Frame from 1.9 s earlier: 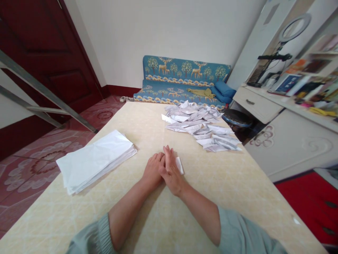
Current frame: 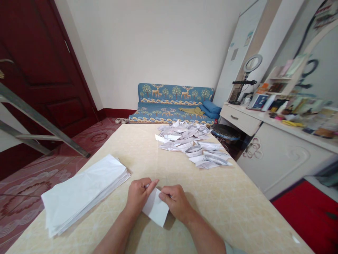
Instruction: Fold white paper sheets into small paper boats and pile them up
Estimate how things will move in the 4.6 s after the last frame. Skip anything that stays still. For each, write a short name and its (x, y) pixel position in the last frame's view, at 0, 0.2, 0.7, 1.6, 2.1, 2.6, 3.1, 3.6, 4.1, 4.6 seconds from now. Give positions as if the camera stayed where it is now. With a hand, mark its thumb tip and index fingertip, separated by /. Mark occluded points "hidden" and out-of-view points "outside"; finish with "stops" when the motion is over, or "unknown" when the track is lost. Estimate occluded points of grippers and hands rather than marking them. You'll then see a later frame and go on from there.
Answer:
small folded white paper: (156, 208) (153, 206) (158, 181) (167, 175) (161, 177) (170, 178) (167, 182) (165, 186) stops
left hand: (157, 182)/(150, 193) (143, 174)/(134, 189) (156, 179)/(155, 187) (159, 185)/(160, 177) (155, 185)/(164, 183) (161, 194)/(169, 195) (163, 203)/(172, 199) (165, 206)/(172, 203) (155, 198)/(160, 205) (152, 199)/(157, 204)
right hand: (160, 195)/(166, 206) (163, 193)/(171, 203) (164, 187)/(164, 191) (175, 178)/(176, 173) (166, 188)/(167, 178) (180, 180)/(179, 174) (177, 186)/(173, 184) (177, 190)/(174, 188) (176, 193)/(173, 194) (175, 194)/(174, 194)

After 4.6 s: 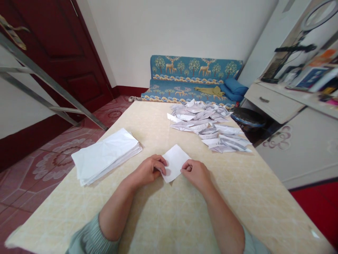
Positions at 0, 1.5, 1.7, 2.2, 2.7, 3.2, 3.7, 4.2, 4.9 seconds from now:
left hand: (162, 172)/(166, 176) (170, 168)/(165, 172) (169, 168)/(166, 171) (170, 164)/(166, 164) (167, 163)/(168, 160) (169, 164)/(169, 162) (159, 158)/(158, 157) (174, 174)/(177, 172) (166, 164)/(171, 163)
right hand: (184, 170)/(183, 171) (183, 171)/(183, 172) (184, 170)/(183, 172) (184, 170)/(183, 171) (184, 170)/(183, 172) (180, 166)/(179, 166) (177, 170)/(177, 170) (187, 158)/(187, 153) (180, 183)/(177, 183)

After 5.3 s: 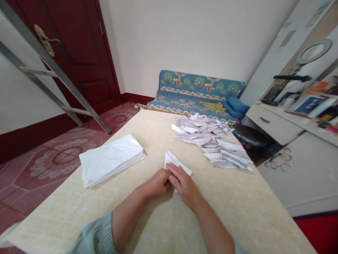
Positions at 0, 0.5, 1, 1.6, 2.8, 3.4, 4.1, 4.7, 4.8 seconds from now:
small folded white paper: (177, 165) (177, 181) (176, 180) (180, 187) (173, 184) (176, 187) (177, 187) stops
left hand: (170, 184)/(181, 184) (171, 186)/(182, 189) (166, 177)/(173, 179) (168, 179)/(180, 183) (171, 177)/(164, 165) (169, 175)/(172, 175) (169, 181)/(172, 185) (173, 188)/(173, 187) (174, 190)/(172, 189)
right hand: (171, 178)/(167, 166) (165, 163)/(161, 158) (182, 166)/(184, 167) (185, 172)/(185, 172) (179, 170)/(180, 169) stops

